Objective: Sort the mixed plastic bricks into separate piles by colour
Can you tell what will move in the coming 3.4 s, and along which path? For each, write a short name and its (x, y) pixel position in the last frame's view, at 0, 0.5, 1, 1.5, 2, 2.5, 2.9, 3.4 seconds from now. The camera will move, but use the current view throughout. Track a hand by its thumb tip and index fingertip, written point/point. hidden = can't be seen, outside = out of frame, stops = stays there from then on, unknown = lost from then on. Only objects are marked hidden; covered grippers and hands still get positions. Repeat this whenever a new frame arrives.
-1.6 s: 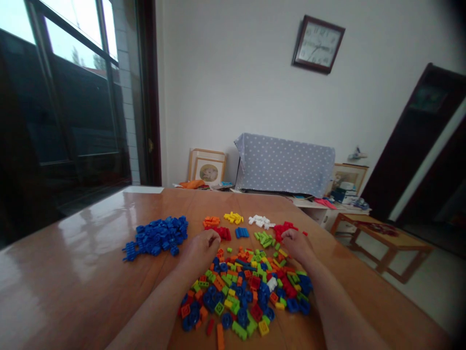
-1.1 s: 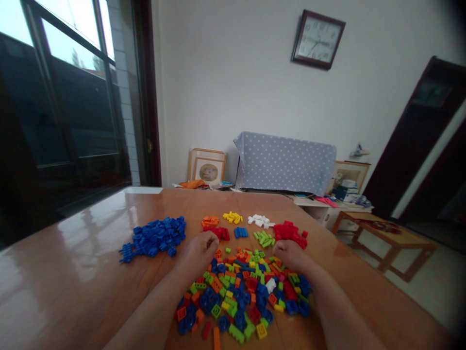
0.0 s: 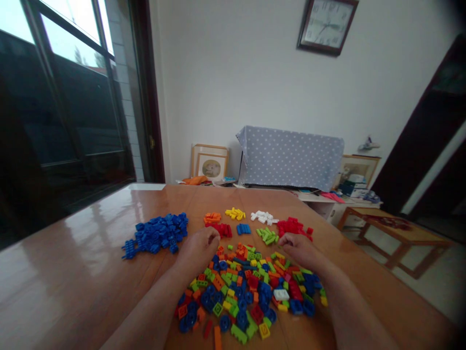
right hand: (285, 247)/(280, 249) (281, 255)/(282, 258) (282, 256)/(280, 256) (285, 254)/(284, 255) (286, 262)/(282, 264) (284, 255)/(283, 256) (284, 257)/(282, 256) (280, 254)/(285, 258)

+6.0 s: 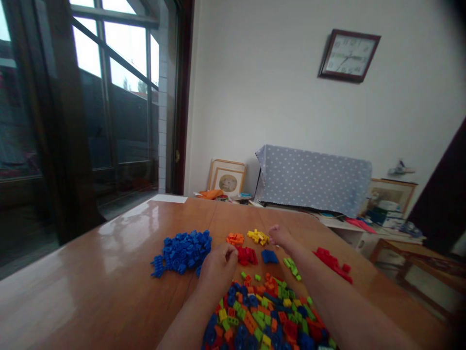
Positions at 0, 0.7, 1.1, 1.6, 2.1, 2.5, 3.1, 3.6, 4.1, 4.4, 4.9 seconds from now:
left hand: (235, 251)/(236, 260) (236, 253)/(237, 259) (234, 251)/(235, 258) (233, 250)/(235, 256) (231, 248)/(233, 253) (230, 248)/(232, 254) (229, 247)/(231, 252) (227, 246)/(228, 254) (229, 246)/(230, 253) (225, 243)/(226, 248) (217, 238)/(219, 241)

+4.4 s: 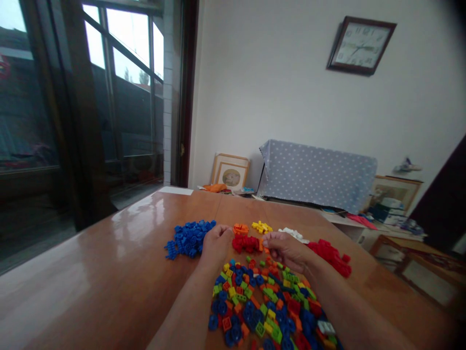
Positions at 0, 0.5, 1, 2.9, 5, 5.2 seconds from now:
pile of mixed-colour plastic bricks: (268, 306) (268, 306) (268, 306) (268, 306) (331, 322) (329, 317)
left hand: (234, 230)/(234, 234) (227, 225)/(227, 228) (228, 225)/(227, 229) (230, 228)/(231, 231) (219, 257)/(216, 266) (225, 266)/(222, 272)
right hand: (265, 246)/(266, 245) (253, 225)/(256, 227) (247, 223)/(248, 224) unknown

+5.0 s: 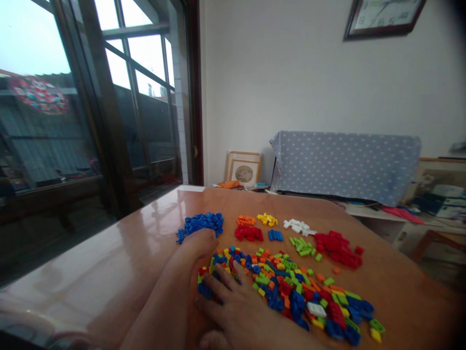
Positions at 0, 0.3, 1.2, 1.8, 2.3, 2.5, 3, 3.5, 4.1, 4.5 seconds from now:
pile of mixed-colour plastic bricks: (288, 289) (291, 287) (285, 287) (279, 289) (282, 290) (284, 293) (276, 295) (277, 292) (271, 287) (281, 288)
right hand: outside/(196, 299) (217, 314)/(210, 289) (246, 324)/(230, 276) (202, 315)/(194, 290) (207, 291)/(208, 276) (225, 295)/(221, 274) (315, 321)/(315, 285) (301, 319)/(305, 281) (286, 287)/(284, 281) (316, 251)/(310, 252)

